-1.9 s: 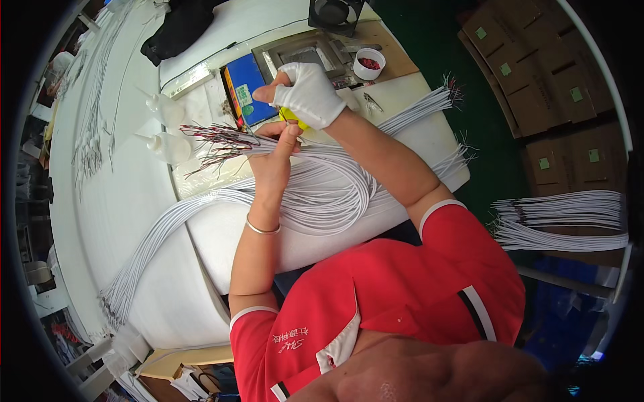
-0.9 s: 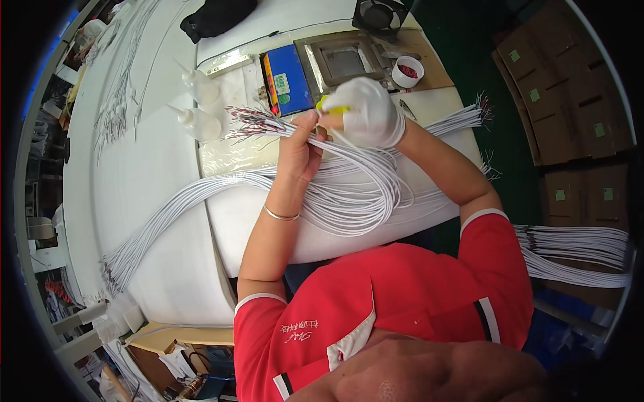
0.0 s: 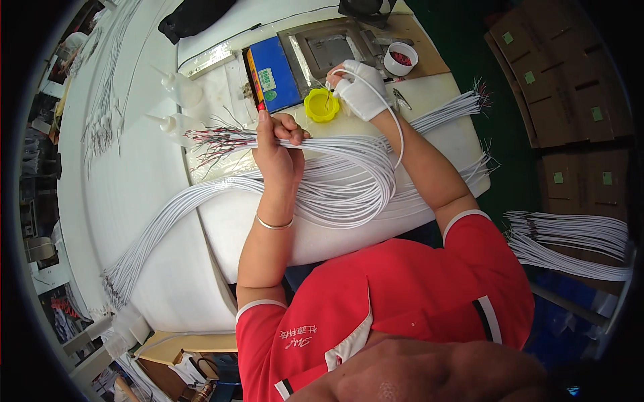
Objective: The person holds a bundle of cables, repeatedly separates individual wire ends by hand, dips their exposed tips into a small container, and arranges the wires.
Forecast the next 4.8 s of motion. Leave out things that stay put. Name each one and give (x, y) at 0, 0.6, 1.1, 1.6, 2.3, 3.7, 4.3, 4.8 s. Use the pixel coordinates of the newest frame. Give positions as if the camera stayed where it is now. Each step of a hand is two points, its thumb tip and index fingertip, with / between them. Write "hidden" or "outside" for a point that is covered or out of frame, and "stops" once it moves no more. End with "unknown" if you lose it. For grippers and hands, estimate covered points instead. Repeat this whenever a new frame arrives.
bundle of white cables: (378, 171) (374, 156) (378, 155) (377, 155) (382, 172) (379, 186) (380, 181) (386, 183)
single white cable: (392, 111) (384, 90) (386, 90) (438, 133) hidden hidden hidden hidden
single white cable: hidden hidden hidden hidden (312, 114) (328, 142) (331, 125) (341, 142)
left hand: (259, 113)/(280, 136) (243, 113)/(265, 123) (278, 107)/(281, 100) (278, 107)/(283, 99) (299, 115)/(302, 99) (291, 115)/(292, 118) (301, 118)/(299, 101) (318, 124)/(316, 119)
right hand: (332, 79)/(332, 78) (346, 35)/(348, 34) (346, 36)/(349, 35) (491, 111)/(495, 104) (326, 125)/(333, 119) (348, 145)/(353, 135) (347, 135)/(349, 131) (338, 129)/(339, 121)

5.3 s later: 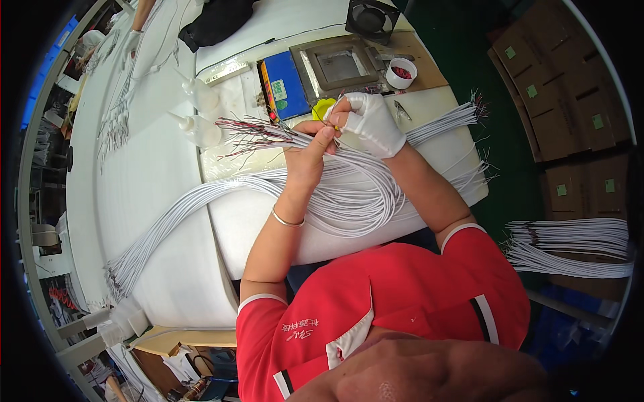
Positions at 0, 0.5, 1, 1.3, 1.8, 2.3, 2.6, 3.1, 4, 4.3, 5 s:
bundle of white cables: (386, 185) (388, 186) (388, 186) (386, 191) (379, 186) (380, 182) (376, 173) (376, 173) (373, 160) (375, 162) (381, 166)
single white cable: (350, 147) (352, 151) (354, 151) (358, 154) (361, 155) (371, 123) (381, 118) (380, 120) (377, 103) (382, 101) (436, 156)
left hand: (329, 129)/(329, 130) (339, 132)/(334, 132) (339, 131)/(336, 132) (336, 132)/(332, 130) (317, 124)/(321, 126) (296, 114)/(309, 116) (273, 118)/(291, 118) (276, 117)/(291, 116) (290, 114)/(294, 108) stops
right hand: (336, 117)/(333, 119) (323, 104)/(327, 106) (324, 104)/(323, 102) (310, 103)/(322, 103) (405, 63)/(405, 52) (336, 93)/(339, 89) (340, 78)/(342, 83) (334, 83)/(339, 86) (353, 50)/(358, 50) (357, 48)/(363, 50) (477, 131)/(476, 122)

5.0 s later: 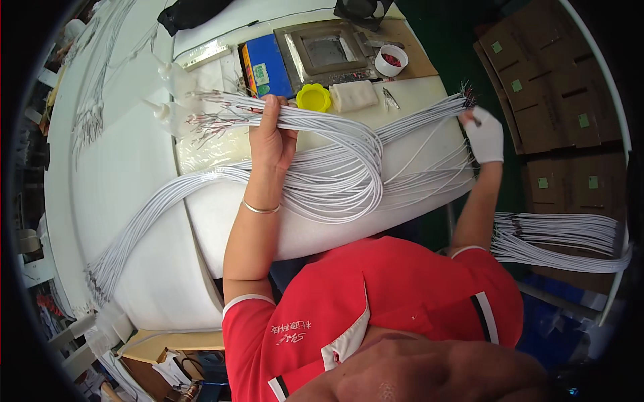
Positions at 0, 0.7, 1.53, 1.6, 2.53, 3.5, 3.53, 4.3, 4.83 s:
bundle of white cables: (367, 157) (356, 162) (367, 172) (367, 175) (365, 174) (366, 180) (367, 181) (364, 173) (330, 157)
single white cable: hidden (314, 120) (324, 110) (321, 121) (334, 137) (338, 141) (339, 141) (345, 125) (342, 103)
left hand: (271, 97)/(273, 99) (288, 103)/(288, 101) (295, 111)/(285, 92) (297, 112)/(290, 96) (313, 114)/(310, 115) (317, 121)/(309, 117) (318, 120)/(309, 116) (281, 103)/(280, 105) (240, 90)/(247, 88)
right hand: (465, 123)/(465, 113) (332, 121)/(335, 115) (339, 118)/(341, 116) (335, 128)/(336, 124) (311, 93)/(306, 92) (292, 92)/(301, 90) (291, 90)/(302, 89) (449, 61)/(438, 57) (388, 178)/(394, 157)

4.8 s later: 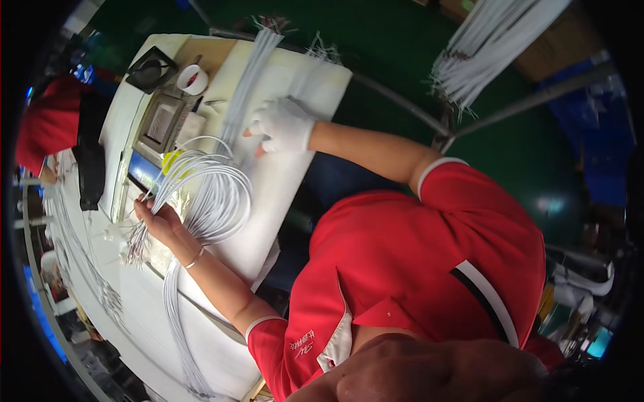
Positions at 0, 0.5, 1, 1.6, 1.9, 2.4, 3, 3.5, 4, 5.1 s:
bundle of white cables: (229, 177) (223, 155) (229, 162) (221, 171) (222, 170) (219, 170) (212, 166) (212, 164) (218, 166) (216, 174)
single white cable: (197, 139) (185, 130) (188, 157) (195, 150) (204, 110) (212, 111) (196, 100) (202, 99) (233, 91) hidden
left hand: (136, 205)/(139, 199) (137, 196)/(139, 199) (148, 188)/(151, 188) (151, 191)/(155, 183) (154, 195)/(158, 188) (154, 194)/(157, 188) (152, 196)/(152, 187) (152, 196)/(154, 188) (148, 200)/(154, 192) (152, 191)/(154, 190)
right hand: (265, 151)/(253, 133) (256, 144)/(249, 122) (253, 133)/(241, 125) (158, 178)/(152, 180) (159, 133)/(161, 131) (168, 139)/(171, 136) (150, 106)/(153, 102) (155, 105)/(159, 99) (198, 55)/(200, 51) (188, 158)/(187, 152)

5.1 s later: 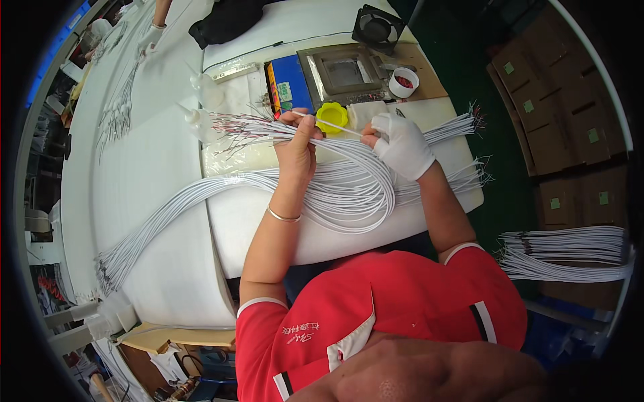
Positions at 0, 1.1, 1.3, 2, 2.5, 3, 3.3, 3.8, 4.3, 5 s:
single white cable: (340, 128) (352, 146) (354, 142) (354, 148) (356, 148) (353, 145) (366, 153) (370, 154) (384, 118) (375, 104)
left hand: (310, 118)/(309, 117) (324, 125)/(323, 120) (329, 125)/(328, 121) (337, 130)/(332, 127) (335, 130)/(331, 127) (332, 124)/(328, 122) (331, 128)/(329, 129) (316, 119)/(320, 119) (295, 115)/(304, 112) (293, 113)/(300, 110)
right hand: (370, 140)/(372, 134) (332, 118)/(330, 109) (332, 114)/(331, 113) (320, 102)/(327, 101) (317, 100)/(322, 99) (314, 85)/(335, 90) (393, 33)/(390, 33) (339, 123)/(332, 117) (347, 85)/(348, 87) (356, 58)/(362, 57)

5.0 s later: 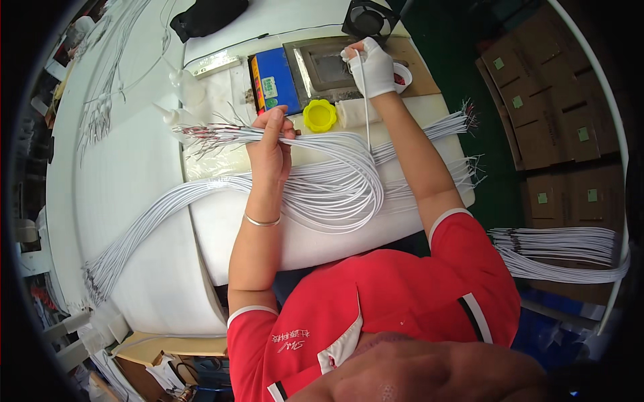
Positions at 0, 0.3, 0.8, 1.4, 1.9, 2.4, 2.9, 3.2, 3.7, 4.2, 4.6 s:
bundle of white cables: (366, 169) (366, 166) (367, 176) (370, 177) (371, 183) (370, 183) (373, 186) stops
single white cable: hidden hidden hidden hidden (310, 126) (312, 125) (316, 129) (317, 132) (335, 143) (338, 148) (344, 151)
left hand: (279, 112)/(286, 108) (278, 111)/(283, 107) (265, 113)/(274, 110) (274, 114)/(282, 111) (297, 125)/(295, 113) (286, 117)/(278, 112) (304, 119)/(288, 113) (307, 121)/(297, 108) (308, 121)/(308, 118) (317, 125)/(316, 122) (326, 129)/(319, 125)
right hand: (347, 52)/(352, 51) (348, 49)/(354, 50) (370, 54)/(372, 55) (420, 140)/(424, 124) (329, 127)/(333, 124) (342, 137)/(348, 135) (327, 137)/(335, 135) (325, 138)/(333, 136) (323, 120)/(326, 114) (313, 103)/(308, 102) (305, 104)/(310, 98)

